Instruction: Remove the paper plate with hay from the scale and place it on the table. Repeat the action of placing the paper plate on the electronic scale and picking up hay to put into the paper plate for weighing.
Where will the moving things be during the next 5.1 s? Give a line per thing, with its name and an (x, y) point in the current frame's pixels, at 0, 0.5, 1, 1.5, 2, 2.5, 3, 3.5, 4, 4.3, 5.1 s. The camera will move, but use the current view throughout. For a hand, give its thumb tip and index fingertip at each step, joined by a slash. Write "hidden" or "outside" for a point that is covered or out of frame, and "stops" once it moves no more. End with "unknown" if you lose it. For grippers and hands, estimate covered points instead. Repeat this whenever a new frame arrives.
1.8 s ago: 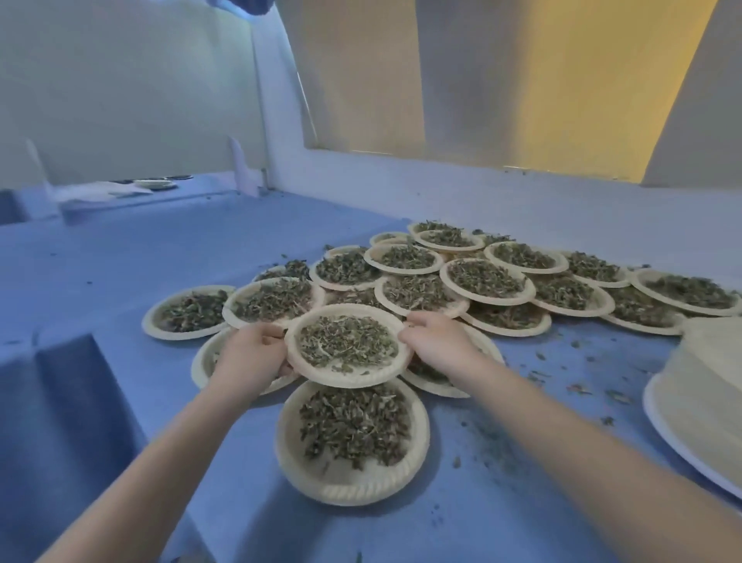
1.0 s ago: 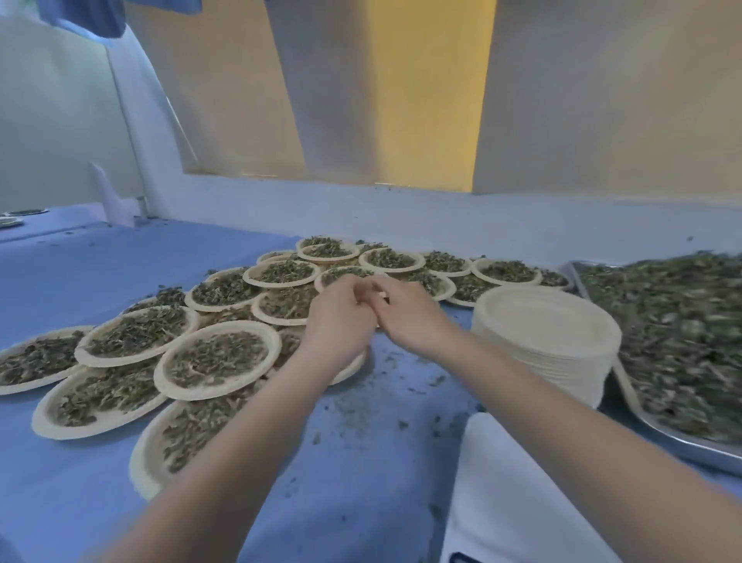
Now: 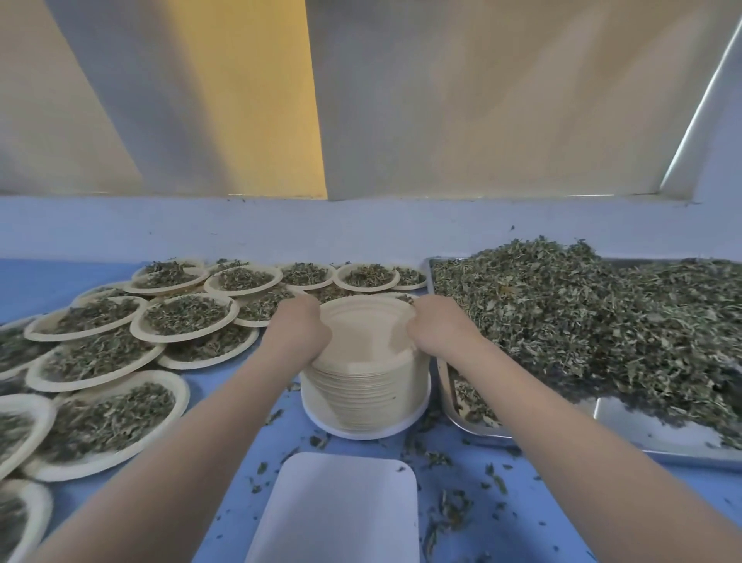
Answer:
beige paper plate: (365, 332) (366, 315) (368, 307) (362, 316) (364, 315) (363, 311) (343, 493) (344, 514) stops
left hand: (302, 334)/(308, 324) (293, 316)/(301, 310) (292, 306)/(304, 295) (288, 300)/(299, 296) (288, 310)/(298, 308) (288, 305)/(298, 289) (255, 490)/(247, 476) (226, 464)/(233, 468) (204, 474)/(219, 443) (289, 462)/(287, 394) (242, 440)/(248, 407)
right hand: (421, 322)/(415, 329) (428, 303)/(415, 310) (431, 292)/(417, 286) (418, 294)/(414, 302) (404, 280)/(408, 283) (408, 278)/(414, 268) (411, 441)/(414, 440) (407, 419)/(402, 420) (436, 428)/(419, 394) (423, 410)/(406, 383) outside/(414, 437)

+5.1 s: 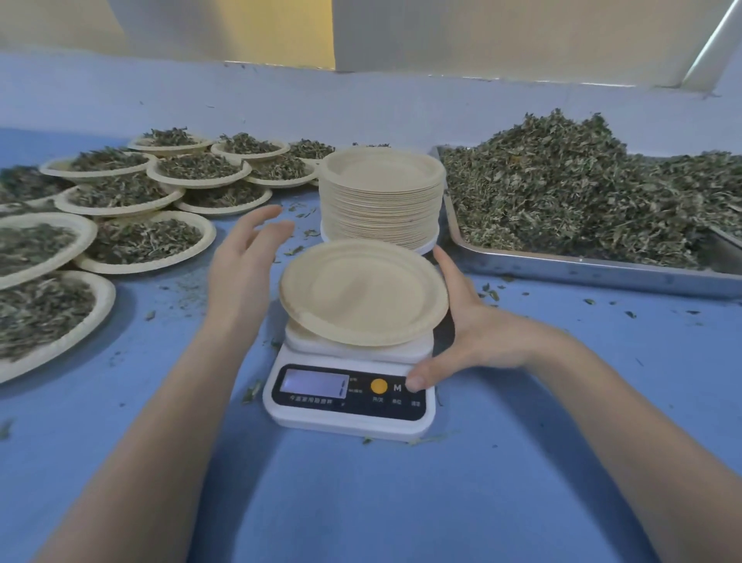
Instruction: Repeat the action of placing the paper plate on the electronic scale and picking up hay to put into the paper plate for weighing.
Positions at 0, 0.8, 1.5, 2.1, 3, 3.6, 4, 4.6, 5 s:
handful of dried hay: hidden hidden hidden hidden hidden (497, 244) (494, 245) (511, 230) (505, 158)
left hand: (287, 219)/(288, 199) (290, 219)/(288, 198) (317, 228)/(307, 195) (304, 228)/(296, 198) (500, 210)/(508, 171) (498, 234)/(486, 214) (482, 229)/(489, 224) (506, 240)/(505, 229) (493, 185)/(497, 174)
right hand: (409, 388)/(429, 244) (413, 380)/(449, 229) (405, 399)/(437, 248) (405, 395)/(450, 237) (481, 241)/(504, 165) (513, 211)/(511, 213) (513, 224)/(495, 227) (503, 247)/(505, 232) (495, 188)/(489, 176)

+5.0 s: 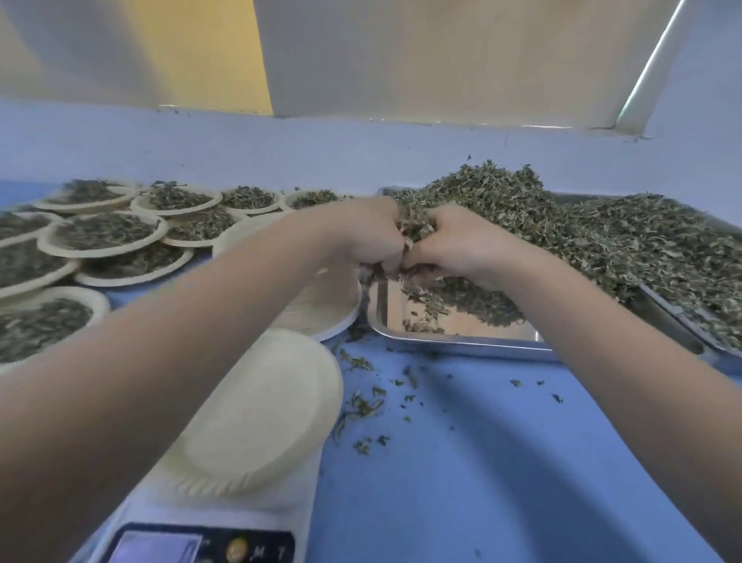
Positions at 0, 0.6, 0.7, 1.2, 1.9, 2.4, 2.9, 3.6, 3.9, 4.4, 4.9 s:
handful of dried hay: (412, 232) (256, 395) (263, 416) stops
handful of dried hay: hidden hidden hidden hidden hidden hidden (428, 285) (424, 309) (434, 309) (419, 235) (258, 375)
left hand: (392, 270)/(396, 256) (210, 421)/(239, 316) (204, 394)/(227, 305) (168, 359)/(174, 328) (159, 365)/(159, 326) (394, 277)/(419, 257) (413, 273)/(414, 280) (404, 299)/(412, 293) (415, 338)/(414, 325) (412, 292)/(419, 257) (179, 362)/(212, 308)
right hand: (397, 270)/(395, 253) (228, 444)/(235, 323) (224, 434)/(236, 326) (214, 368)/(207, 350) (232, 366)/(222, 352) (418, 287)/(410, 271) (424, 278)/(417, 262) (432, 304)/(416, 299) (421, 333)/(425, 318) (410, 254)/(396, 230) (216, 431)/(195, 328)

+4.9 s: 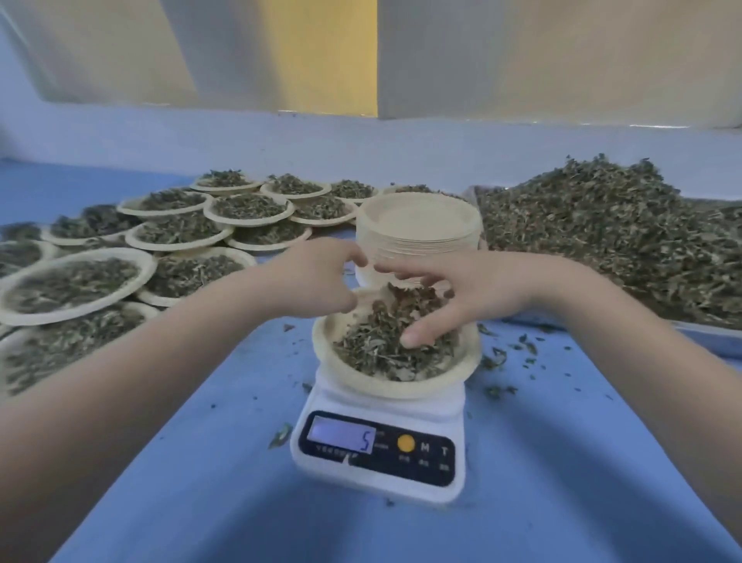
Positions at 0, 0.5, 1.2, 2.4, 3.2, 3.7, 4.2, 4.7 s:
pinch of dried hay: hidden hidden hidden (412, 258) (456, 252) hidden hidden hidden
pinch of dried hay: hidden hidden hidden hidden hidden hidden (391, 325) (416, 267)
left hand: (354, 294)/(372, 258) (351, 284)/(358, 256) (325, 304)/(324, 286) (310, 308)/(314, 295) (362, 265)/(357, 236) (393, 249)/(402, 232) (353, 267)/(359, 250) (346, 264)/(351, 249)
right hand: (400, 341)/(368, 268) (408, 364)/(388, 262) (435, 372)/(411, 276) (395, 228)/(389, 222) (442, 224)/(434, 216) (465, 251)/(468, 264) (382, 350)/(368, 325) (398, 255)/(390, 243)

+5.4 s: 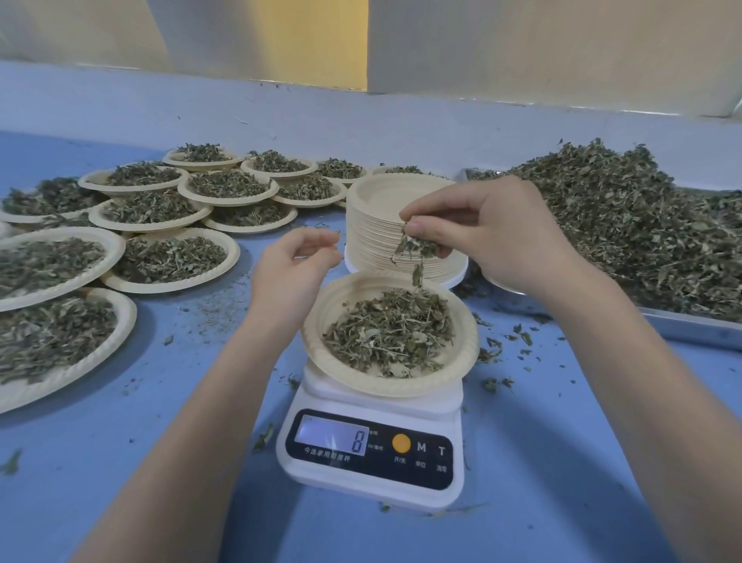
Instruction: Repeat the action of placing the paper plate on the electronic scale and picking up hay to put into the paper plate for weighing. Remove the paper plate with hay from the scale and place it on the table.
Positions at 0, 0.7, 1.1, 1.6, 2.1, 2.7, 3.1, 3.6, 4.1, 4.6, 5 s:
beige paper plate: (391, 332) (391, 332) (391, 332) (335, 279) (55, 221) (38, 219) stops
beige paper plate: (397, 197) (397, 197) (397, 197) (397, 197) (397, 197) (397, 197) (397, 197) (397, 197) (413, 191) (420, 153) (391, 224)
handful of dried hay: (387, 333) (387, 333) (387, 333) (336, 276) (57, 221) (39, 220) (34, 213) stops
left hand: (335, 250)/(342, 234) (337, 253)/(343, 239) (332, 254)/(331, 256) (258, 246)/(248, 283) outside outside (31, 153)/(57, 152) (364, 162)/(369, 162) (348, 185)/(352, 180) (350, 138)/(351, 122) (315, 217)/(310, 216)
right hand: (406, 226)/(398, 215) (460, 236)/(471, 247) (393, 252)/(416, 275) (392, 238)/(406, 258) (131, 191)/(137, 202) (101, 203)/(91, 192) (78, 160)/(59, 147) (403, 165)/(398, 170) (470, 189)/(478, 190) (492, 142)/(496, 157) (476, 201)/(475, 199)

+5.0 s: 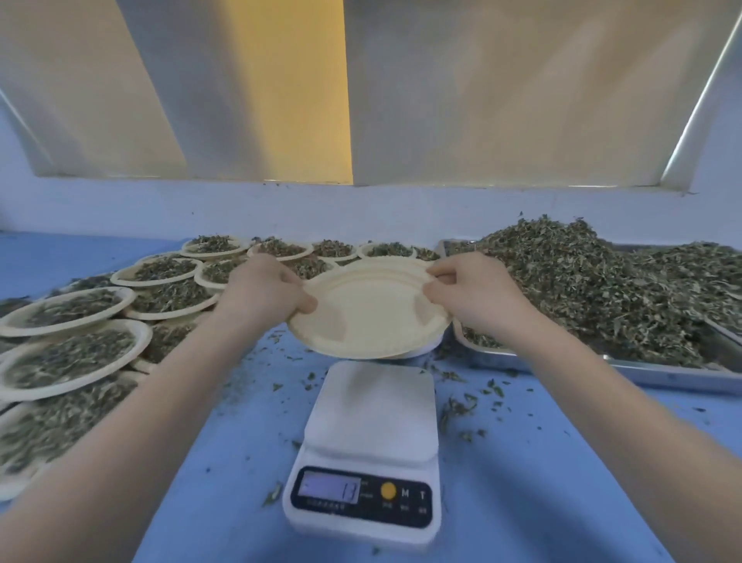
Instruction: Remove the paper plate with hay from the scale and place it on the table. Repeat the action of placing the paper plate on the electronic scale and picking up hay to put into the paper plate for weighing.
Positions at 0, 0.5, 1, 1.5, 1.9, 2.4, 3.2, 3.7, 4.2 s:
beige paper plate: (369, 308) (374, 384) (372, 391) stops
handful of dried hay: hidden hidden hidden hidden hidden (514, 321) (513, 294) (398, 316) (366, 392)
left hand: (310, 305)/(306, 304) (318, 368)/(313, 363) (304, 355)/(300, 366) (323, 349)/(300, 334) (467, 321)/(469, 303) (504, 342)/(493, 320) (503, 321)/(503, 300) (386, 355)/(397, 319) (358, 345)/(374, 317)
right hand: (433, 284)/(435, 281) (427, 364)/(413, 359) (428, 336)/(422, 342) (424, 340)/(424, 339) (465, 326)/(464, 310) (510, 332)/(522, 316) (509, 312)/(501, 291) (398, 342)/(390, 315) (367, 346)/(364, 331)

